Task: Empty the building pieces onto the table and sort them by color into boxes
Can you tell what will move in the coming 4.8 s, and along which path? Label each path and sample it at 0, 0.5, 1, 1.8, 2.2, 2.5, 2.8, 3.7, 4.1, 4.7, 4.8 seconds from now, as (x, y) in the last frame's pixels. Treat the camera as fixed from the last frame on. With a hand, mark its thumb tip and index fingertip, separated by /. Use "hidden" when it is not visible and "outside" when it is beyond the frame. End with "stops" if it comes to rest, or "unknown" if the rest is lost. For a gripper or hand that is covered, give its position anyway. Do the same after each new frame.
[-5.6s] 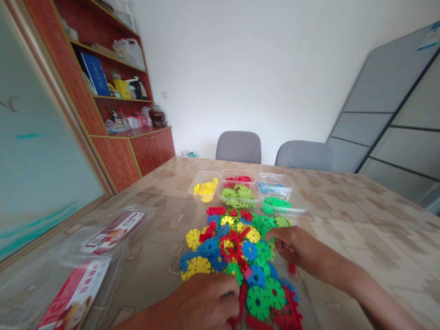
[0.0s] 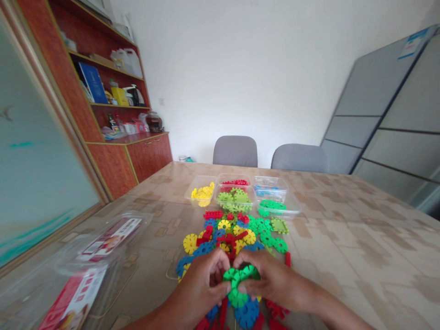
bunch of green snowflake discs: (240, 281) (250, 258) (284, 197) (272, 206) stops
green snowflake disc: (236, 291) (248, 265) hidden hidden hidden hidden hidden hidden hidden hidden hidden
bunch of red building pieces: hidden hidden hidden (227, 252) (227, 252) (227, 252) (228, 262) (228, 263) (227, 272) (227, 272) (223, 271)
left hand: (225, 289)/(226, 278) (224, 264)/(226, 262) (223, 268)/(227, 264) (207, 242)/(213, 232) (215, 266)/(225, 244) (219, 273)/(232, 251) (221, 279)/(226, 271) (220, 271)/(217, 269) (220, 246)/(226, 258) (238, 287)/(229, 278) (233, 278)/(225, 272)
right hand: (241, 294)/(239, 279) (250, 266)/(248, 252) (279, 197)/(281, 196) (283, 240)/(274, 235) (268, 248)/(261, 250) (257, 247)/(243, 232) (248, 252)/(239, 246) (253, 286)/(246, 281) (239, 271)/(233, 274) (241, 265)/(239, 275) (245, 264)/(245, 273)

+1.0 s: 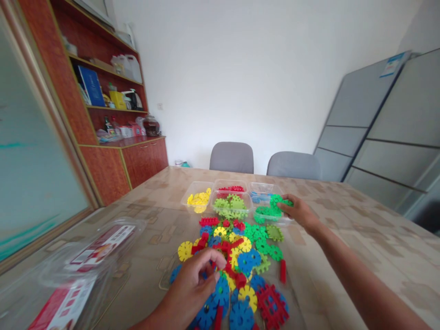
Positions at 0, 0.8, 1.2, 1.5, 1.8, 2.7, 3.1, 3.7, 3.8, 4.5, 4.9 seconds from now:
bunch of green snowflake discs: (279, 204) (267, 213) stops
bunch of red building pieces: hidden (224, 260) (224, 260) (224, 260) (224, 271) (223, 271) (224, 280) (222, 281) (219, 280) (210, 294) (218, 320)
left hand: (219, 277)/(223, 273) (202, 250)/(209, 239) (210, 275)/(221, 252) (215, 283)/(228, 259) (216, 289)/(222, 281) (216, 280)/(212, 278) (217, 254)/(222, 267) (234, 297)/(224, 288) (229, 288)/(221, 282) (211, 301)/(218, 293) (214, 326)/(225, 318)
right hand: (275, 204)/(277, 203) (278, 247)/(270, 242) (264, 256)/(256, 259) (253, 255)/(239, 240) (243, 260)/(235, 254) (248, 296)/(242, 291) (235, 279)/(229, 283) (237, 274)/(235, 284) (241, 273)/(241, 282) (254, 310)/(248, 317) (266, 323)/(256, 328)

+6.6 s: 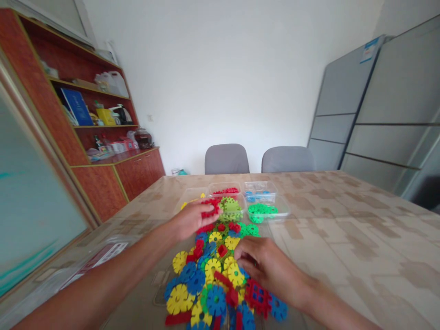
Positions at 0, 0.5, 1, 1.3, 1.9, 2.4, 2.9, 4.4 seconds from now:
bunch of red building pieces: (210, 207) (221, 191) stops
red bar piece: (279, 277) (279, 277) (279, 277) (279, 277) (287, 281) (267, 260) (259, 264) (248, 251)
light green square piece: (263, 263) (263, 263) (263, 263) (259, 280) (259, 284) stops
left hand: (216, 206)/(217, 201) (219, 180)/(221, 179) (197, 226)/(201, 220) (201, 229)/(205, 222) (217, 270)/(227, 262) (221, 275)/(230, 274) (238, 307)/(233, 312) unknown
right hand: (245, 260)/(242, 268) (252, 253)/(249, 260) (282, 257)/(273, 250) (272, 265)/(265, 269) (301, 286)/(283, 275) (287, 260)/(279, 266) (281, 267)/(276, 271) (265, 254)/(262, 259)

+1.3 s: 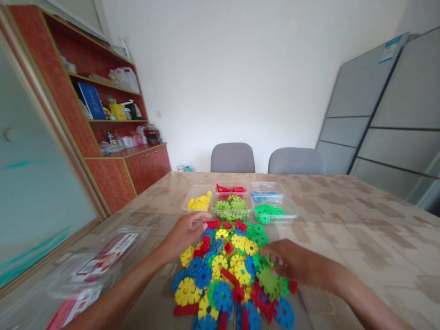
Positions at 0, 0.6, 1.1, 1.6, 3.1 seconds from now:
red bar piece: (293, 286) (296, 283) (278, 261) (272, 264) (261, 250)
left hand: (210, 226)/(213, 219) (226, 266)/(235, 260) (228, 271)/(238, 271) (246, 304)/(240, 309) unknown
right hand: (280, 266)/(272, 269) (309, 290)/(290, 276) (295, 263)/(286, 268) (288, 269)/(283, 272) (272, 254)/(269, 259)

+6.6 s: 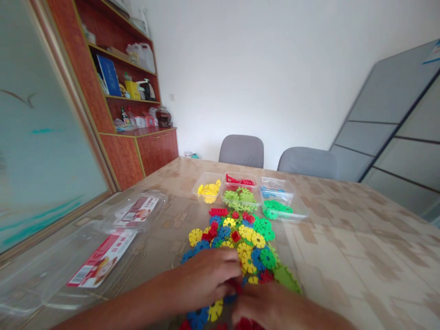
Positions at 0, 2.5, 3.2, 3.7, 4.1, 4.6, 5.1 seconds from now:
bunch of red bar pieces: (245, 322) hidden (246, 171) (241, 181) stops
left hand: (231, 289)/(236, 293) (221, 244)/(224, 248) (219, 244)/(223, 247) (217, 236)/(221, 242) (218, 241)/(222, 245) (226, 262)/(231, 249) (220, 252)/(219, 253)
right hand: outside (231, 312)/(227, 310) (239, 173)/(239, 171) (253, 188)/(250, 190) (288, 268)/(270, 250) (254, 270)/(245, 256) (252, 263)/(245, 258)

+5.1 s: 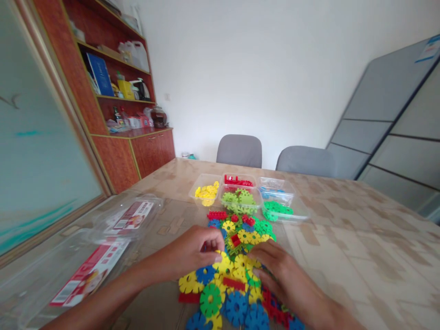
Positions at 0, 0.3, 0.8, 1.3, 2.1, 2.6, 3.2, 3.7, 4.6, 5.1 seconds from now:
bunch of yellow snowflake discs: (249, 266) (249, 266) (248, 281) (253, 279) (261, 282) (259, 271) (256, 267) (246, 270) (248, 266) (261, 242)
yellow snowflake disc: (221, 261) (221, 316) (221, 298) (220, 304) (227, 293) (235, 293) (237, 295) (231, 263) (242, 264) (259, 243)
left hand: (220, 260)/(219, 261) (220, 312)/(225, 314) (215, 300)/(223, 291) (217, 310)/(221, 297) (225, 289)/(244, 296) (230, 299)/(243, 287) (227, 303)/(235, 297) (225, 262)/(224, 260) (239, 278)/(228, 274) (230, 272)/(237, 269)
right hand: (254, 271)/(247, 265) (251, 277)/(245, 269) (249, 279)/(239, 274) (250, 285)/(240, 260) (267, 287)/(255, 280) (266, 272)/(259, 273) (261, 267)/(258, 274) (247, 277)/(241, 270) (247, 275)/(245, 265) (265, 241)/(265, 237)

